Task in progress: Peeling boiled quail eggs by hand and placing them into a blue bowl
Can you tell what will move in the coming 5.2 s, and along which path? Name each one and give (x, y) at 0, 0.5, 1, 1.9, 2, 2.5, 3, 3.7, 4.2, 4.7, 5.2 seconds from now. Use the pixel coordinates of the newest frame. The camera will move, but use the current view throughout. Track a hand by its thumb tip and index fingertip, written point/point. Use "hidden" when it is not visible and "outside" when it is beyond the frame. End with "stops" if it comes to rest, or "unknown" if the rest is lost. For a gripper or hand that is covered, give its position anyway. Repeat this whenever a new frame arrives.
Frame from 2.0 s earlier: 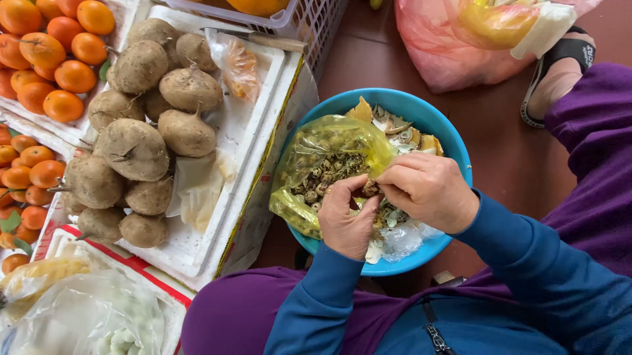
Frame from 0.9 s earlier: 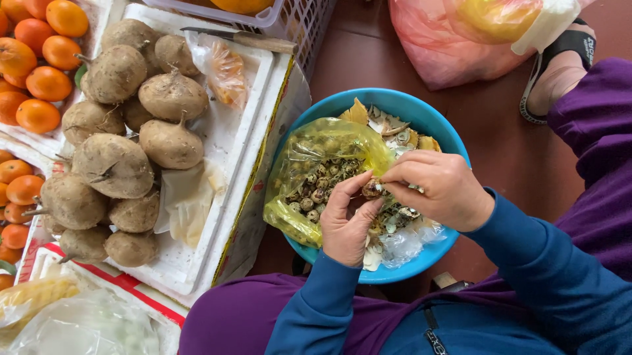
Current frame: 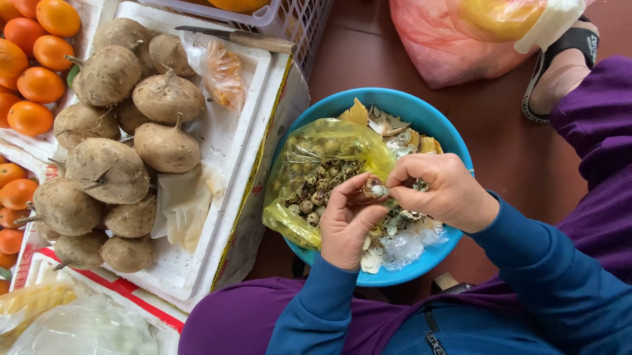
left hand: (387, 208)/(368, 177) (387, 207)/(369, 180) (392, 210)/(368, 188) (387, 210)/(361, 186) (392, 208)/(363, 183) (389, 204)/(374, 183) (391, 207)/(371, 190) (369, 207)/(363, 180) (386, 205)/(367, 181) stops
right hand: (394, 188)/(398, 197) (397, 186)/(392, 184) (393, 187)/(391, 195) (393, 196)/(394, 198) (388, 197)/(392, 196) (391, 197)/(391, 197) (394, 200)/(392, 199) (404, 188)/(401, 188) (397, 181)/(393, 181) (383, 184)/(384, 189) (393, 179)/(391, 187)

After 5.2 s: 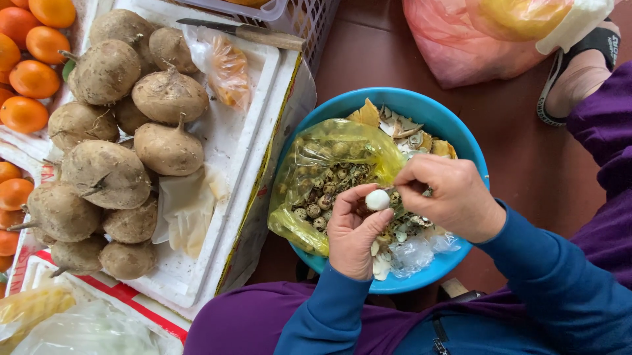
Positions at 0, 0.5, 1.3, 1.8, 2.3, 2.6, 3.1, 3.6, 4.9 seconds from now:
quail egg: (376, 200) (380, 200) (379, 200) (380, 199) (373, 201) (378, 209) (368, 205) (107, 354) hidden
left hand: (396, 210)/(372, 186) (388, 212)/(372, 191) (399, 208)/(374, 194) (391, 209)/(365, 194) (367, 197)/(364, 192) (384, 207)/(375, 192) (382, 216)/(338, 177) outside (368, 201)/(356, 185)
right hand: (403, 183)/(401, 192) (405, 183)/(408, 189) (398, 195)/(394, 196) (404, 194)/(401, 198) (388, 195)/(389, 201) (408, 183)/(403, 185) (421, 198)/(429, 188) (386, 156)/(381, 149) (369, 194)/(367, 178)

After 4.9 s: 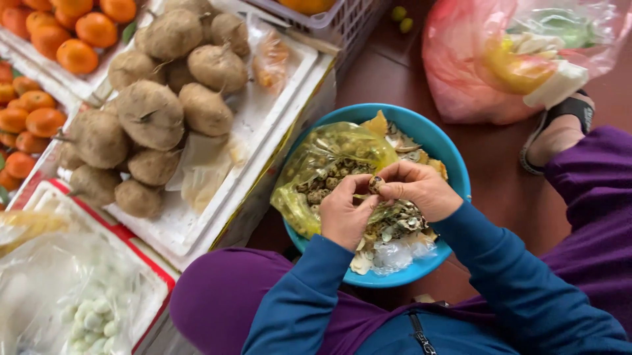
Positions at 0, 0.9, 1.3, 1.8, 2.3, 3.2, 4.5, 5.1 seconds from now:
quail egg: (376, 184) (399, 193) (397, 192) (395, 193) (392, 193) (393, 194) (393, 197) (390, 192)
left hand: (379, 196)/(371, 179) (415, 206)/(397, 193) (411, 202)/(395, 188) (407, 203)/(392, 190) (404, 199)/(387, 184) (393, 196)/(384, 191) (388, 194)/(384, 191) (388, 198)/(383, 185)
right hand: (380, 191)/(380, 178) (408, 192)/(405, 178) (406, 189)/(403, 177) (406, 189)/(402, 178) (406, 185)/(400, 179) (401, 187)/(398, 182) (401, 189)/(399, 184) (403, 191)/(400, 188)

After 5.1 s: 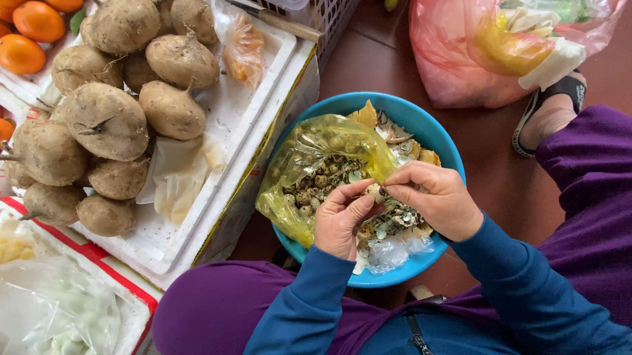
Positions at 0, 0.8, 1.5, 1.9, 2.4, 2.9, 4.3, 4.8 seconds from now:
quail egg: (375, 193) (382, 198) (423, 197) (432, 200) (424, 203) (407, 199) (416, 197) (409, 198)
left hand: (373, 199)/(367, 185) (380, 206)/(373, 187) (434, 209)/(421, 183) (437, 204)/(432, 193) (423, 204)/(425, 197) (407, 207)/(401, 189) (428, 207)/(411, 191) (414, 207)/(402, 189)
right hand: (389, 192)/(385, 189) (401, 189)/(402, 192) (441, 203)/(437, 198) (445, 201)/(437, 196) (435, 198)/(428, 195) (426, 200)/(432, 199) (435, 192)/(429, 196) (438, 190)/(438, 190)

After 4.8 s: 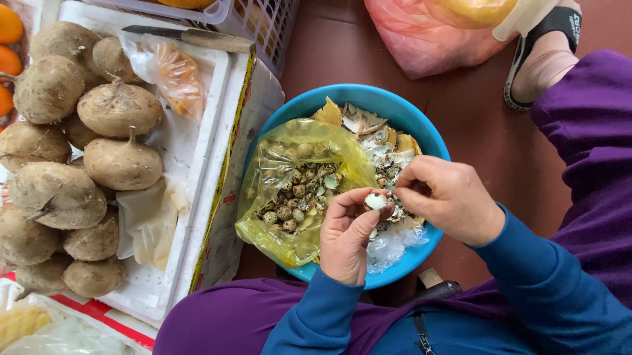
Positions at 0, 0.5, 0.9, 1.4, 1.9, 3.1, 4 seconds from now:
right hand: (403, 191)/(402, 191) (392, 197)/(390, 201) (395, 194)/(389, 204) (395, 199)/(392, 204) (391, 202)/(388, 202) (404, 190)/(403, 188) (399, 195)/(398, 203)

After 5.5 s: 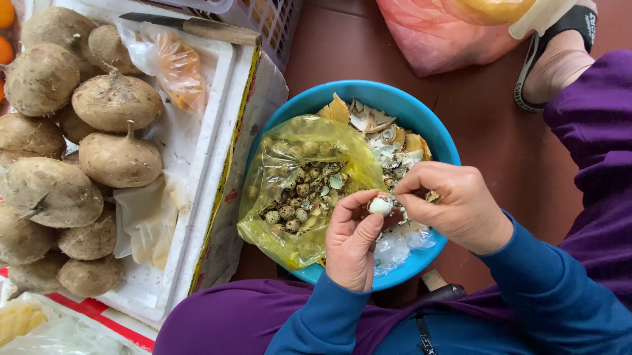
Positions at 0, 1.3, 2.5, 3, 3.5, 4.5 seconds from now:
left hand: (382, 216)/(374, 194) (376, 216)/(369, 181) (392, 222)/(372, 199) (395, 222)/(371, 201) (378, 216)/(380, 198) (390, 223)/(382, 196)
right hand: (406, 194)/(402, 203) (404, 207)/(404, 203) (392, 208)/(394, 209) (396, 198)/(393, 211) (417, 185)/(413, 176) (403, 205)/(400, 199)

